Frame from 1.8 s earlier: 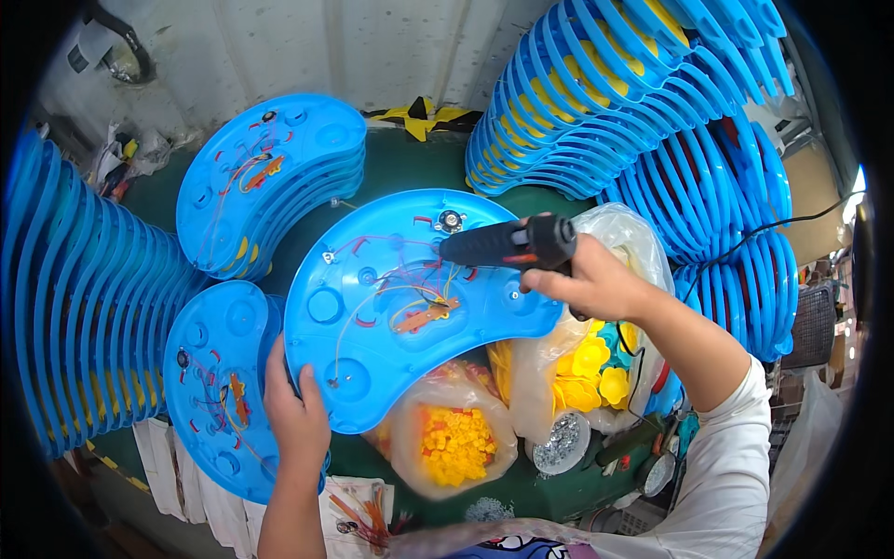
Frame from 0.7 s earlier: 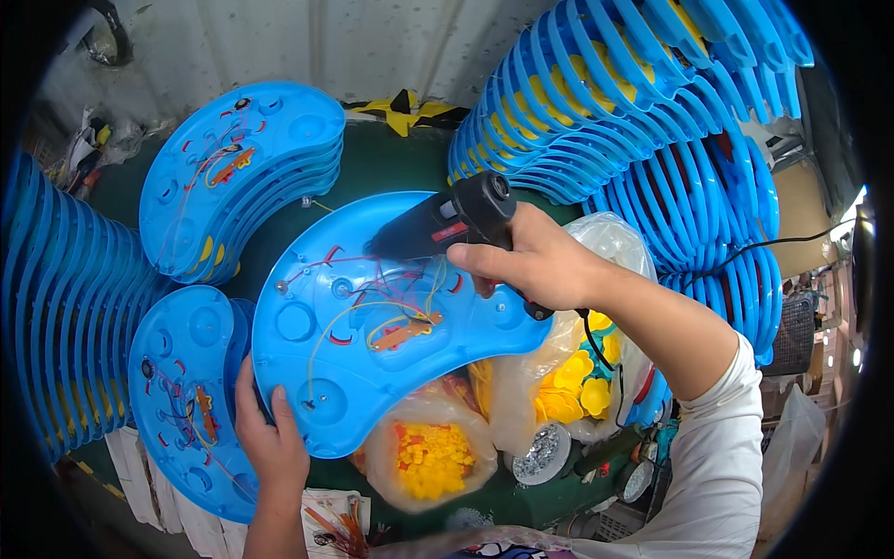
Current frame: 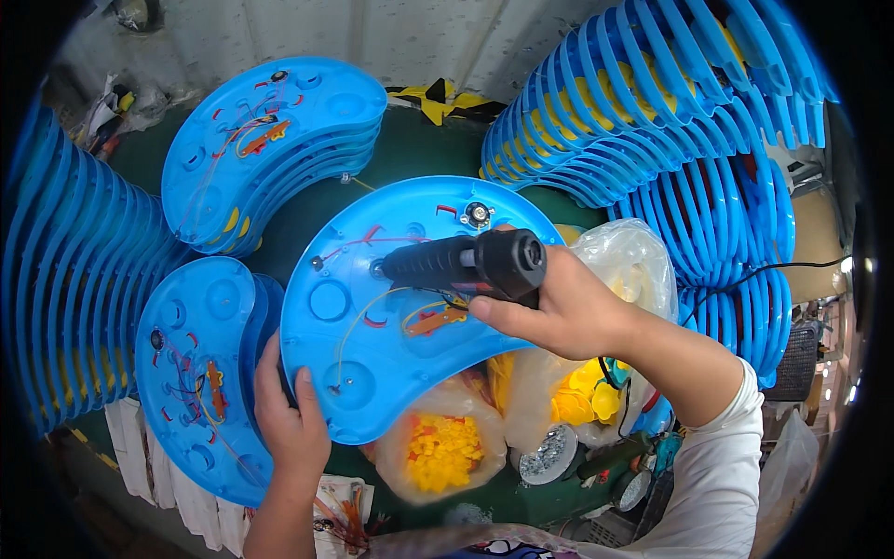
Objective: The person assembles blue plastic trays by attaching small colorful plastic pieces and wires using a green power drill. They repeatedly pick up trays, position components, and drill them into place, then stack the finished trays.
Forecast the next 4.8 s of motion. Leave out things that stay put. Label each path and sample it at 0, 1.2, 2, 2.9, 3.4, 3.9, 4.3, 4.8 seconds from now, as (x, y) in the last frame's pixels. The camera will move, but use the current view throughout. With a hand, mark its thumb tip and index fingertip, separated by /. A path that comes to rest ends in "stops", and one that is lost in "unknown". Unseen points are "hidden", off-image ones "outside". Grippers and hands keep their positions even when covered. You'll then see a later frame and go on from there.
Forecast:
black hot glue gun: (475, 264) (553, 254) (492, 205) (539, 247) (505, 273) (465, 258) (444, 258) (538, 257)
blue tray with wiring: (405, 293) (196, 376) stops
blue tray with wiring: hidden (394, 299) (408, 291) (412, 288) (413, 286) (404, 293) stops
left hand: (302, 369)/(279, 335) (241, 503)/(204, 481) (311, 397)/(289, 363) (309, 397)/(285, 361) (314, 400)/(289, 363) (321, 403)/(292, 362) (328, 407)/(295, 366) (308, 407)/(273, 358)
right hand: (474, 317)/(473, 269) (564, 290)/(522, 262) (489, 232)/(490, 245) (537, 276)/(529, 262) (520, 308)/(518, 254) (465, 295)/(462, 267) (443, 303)/(449, 253) (549, 288)/(521, 272)

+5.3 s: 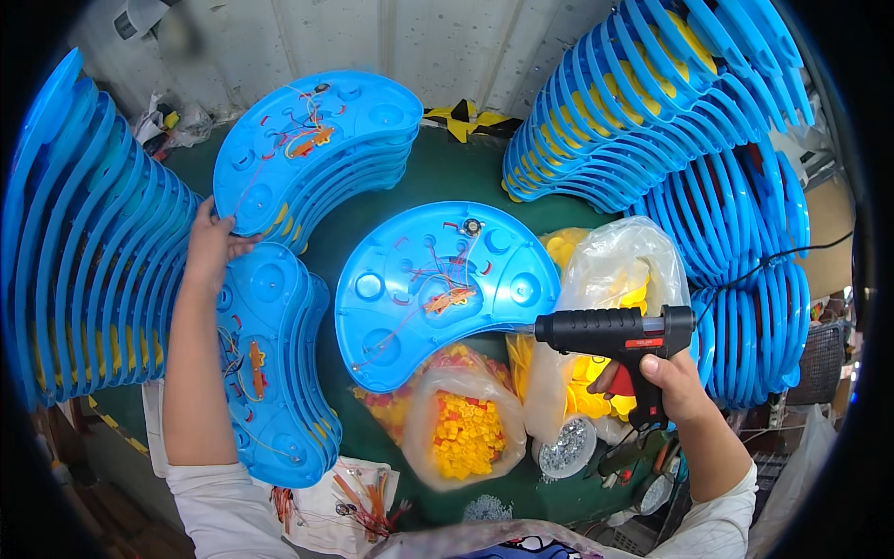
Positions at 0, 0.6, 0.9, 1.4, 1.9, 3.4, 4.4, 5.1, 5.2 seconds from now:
black hot glue gun: (629, 335) (500, 259) (446, 239) (474, 222) (512, 226) (566, 240) (739, 558) (706, 481) (700, 476)
blue tray with wiring: (440, 279) (433, 281) (430, 285) (433, 283) (435, 285) (441, 284) (209, 319) hidden hidden
left hand: (229, 215)/(220, 198) (422, 382)/(414, 355) (376, 366)/(350, 328) (353, 361)/(327, 327) (350, 366)/(324, 334) (348, 355)/(324, 323) (232, 427)/(214, 414) (449, 513)/(455, 490) (461, 518)/(468, 496)
right hand: (641, 363)/(607, 338) (487, 256)/(476, 267) (448, 261)/(461, 268) (475, 248)/(486, 248) (508, 262)/(513, 250) (574, 256)/(552, 260) (662, 507)/(642, 482) (688, 460)/(683, 462) (684, 457)/(682, 458)

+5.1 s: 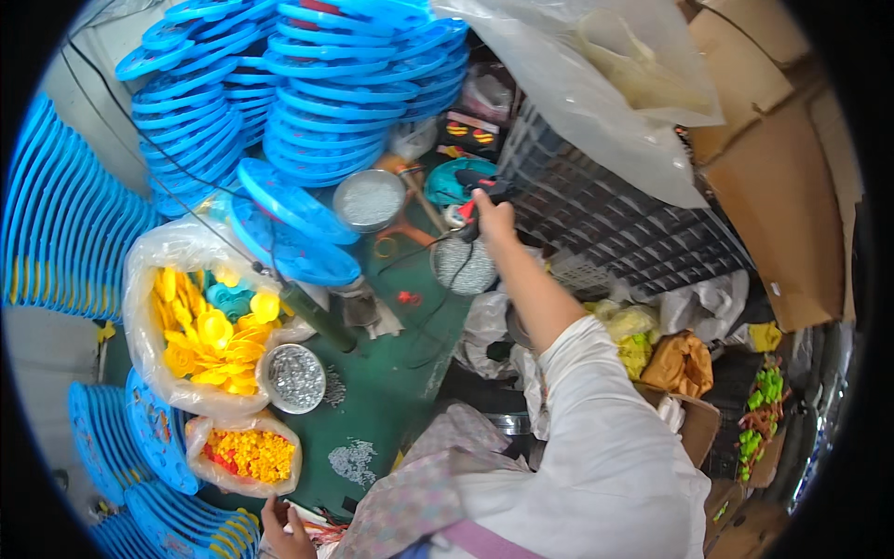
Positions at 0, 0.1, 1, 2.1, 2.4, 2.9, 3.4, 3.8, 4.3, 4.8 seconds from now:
blue tray with wiring: hidden hidden (190, 532) (201, 556) (116, 518) (48, 410) hidden hidden hidden hidden
stack of wired blue trays: (189, 524) (189, 524) (189, 524) outside hidden (68, 452) (49, 350) (53, 348) (56, 379) (56, 379)
stack of wired blue trays: (105, 440) (105, 440) (105, 440) (105, 440) (110, 452) (120, 470) (98, 377) stops
left hand: (291, 507)/(273, 492) (299, 502)/(282, 487) (284, 549)/(281, 545) outside unknown
right hand: (472, 192)/(479, 196) (477, 190)/(481, 190) (277, 448)/(271, 444) (206, 536)/(213, 508) (119, 508)/(137, 508) (73, 448)/(82, 432) (51, 366)/(67, 354) (77, 358)/(84, 354) (270, 450)/(275, 444) (337, 448)/(332, 433)

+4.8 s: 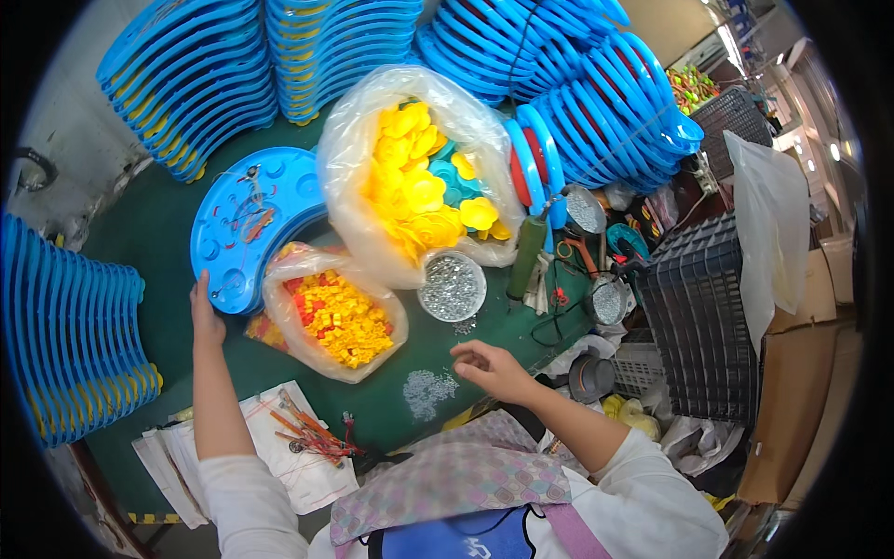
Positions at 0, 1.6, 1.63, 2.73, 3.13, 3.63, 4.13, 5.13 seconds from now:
short stack of wired blue trays: (251, 221) (225, 236) stops
bunch of unwired blue trays: hidden outside (576, 3) (610, 136) (580, 88) (564, 93) (583, 154) (583, 154)
blue tray with red crescent: hidden outside outside (670, 132) (657, 65) (633, 56) (685, 143) (650, 383)
left hand: (203, 273)/(205, 275) (531, 30)/(563, 12) (535, 20)/(571, 3) (599, 211)/(601, 203) (564, 159)/(573, 140) (546, 161)/(573, 136) (454, 257)/(462, 217) (476, 367)/(455, 333)
right hand: (456, 369)/(453, 355) (534, 38)/(530, 32) (535, 36)/(532, 32) (636, 201)/(675, 199) (587, 126)/(610, 104) (609, 99)/(623, 87) (684, 209)/(697, 217) (646, 354)/(630, 354)

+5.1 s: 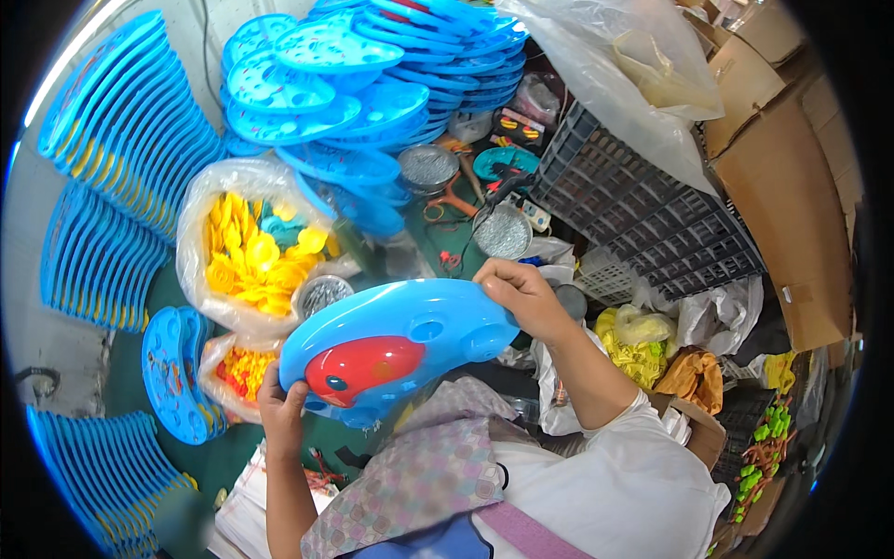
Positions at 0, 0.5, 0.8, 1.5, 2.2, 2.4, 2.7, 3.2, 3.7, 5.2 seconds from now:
blue tray with red crescent: (395, 347) (326, 460) (334, 463) (213, 479) (210, 463) (225, 491) (270, 504) (286, 496) (276, 475) (261, 475)
left hand: (301, 382)/(297, 358) (255, 430)/(270, 428) (258, 426)/(280, 427) (201, 520)/(209, 506) (232, 514)/(231, 500) (260, 520)/(253, 499) (306, 517)/(293, 493) (314, 504)/(299, 479) (302, 483)/(295, 453) (307, 488)/(297, 464)
right hand: (480, 287)/(472, 294) (368, 358)/(364, 351) (333, 384)/(355, 365) (475, 402)/(485, 397) (484, 390)/(480, 379) (485, 361)/(479, 352) (472, 376)/(458, 375) (373, 393)/(345, 382) (394, 447)/(375, 439) (312, 224)/(297, 205)

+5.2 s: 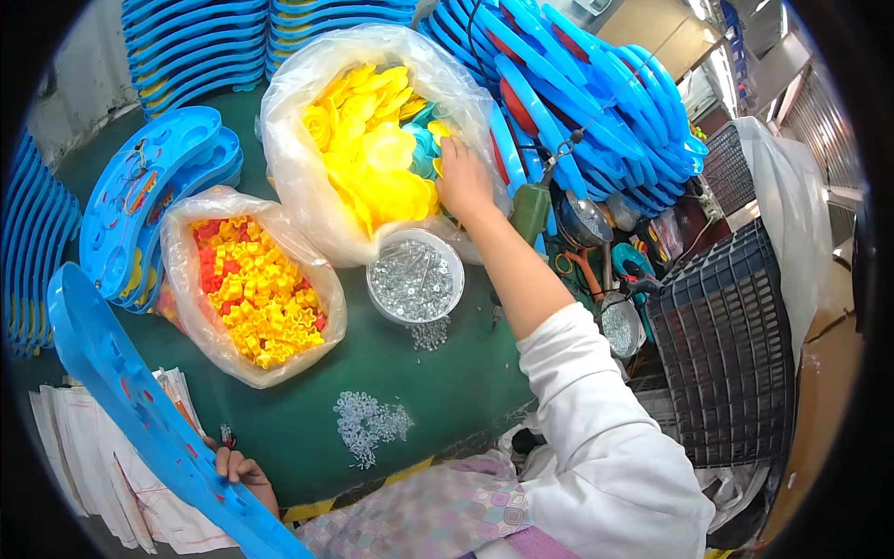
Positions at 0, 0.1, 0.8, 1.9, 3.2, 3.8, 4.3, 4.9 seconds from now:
blue tray with red crescent: (147, 419) (147, 417) (152, 441) (267, 391) (331, 370) (341, 393) (339, 403) (336, 398)
yellow and teal plastic flowers: (439, 137) (435, 138) (459, 270) (429, 398) (429, 398) hidden hidden hidden
left hand: (197, 471)/(204, 434) (197, 468)/(204, 431) (195, 480)/(206, 439) (166, 457)/(172, 407) (268, 507)/(241, 459) (280, 480)/(245, 459) (281, 477)/(248, 464) (355, 482)/(322, 457)
right hand: (436, 179)/(440, 147) (437, 169)/(441, 145) (484, 259)/(477, 241) (404, 447)/(338, 355) (462, 350)/(438, 310) (432, 377)/(430, 344) (440, 380)/(438, 342) (441, 377)/(432, 315)

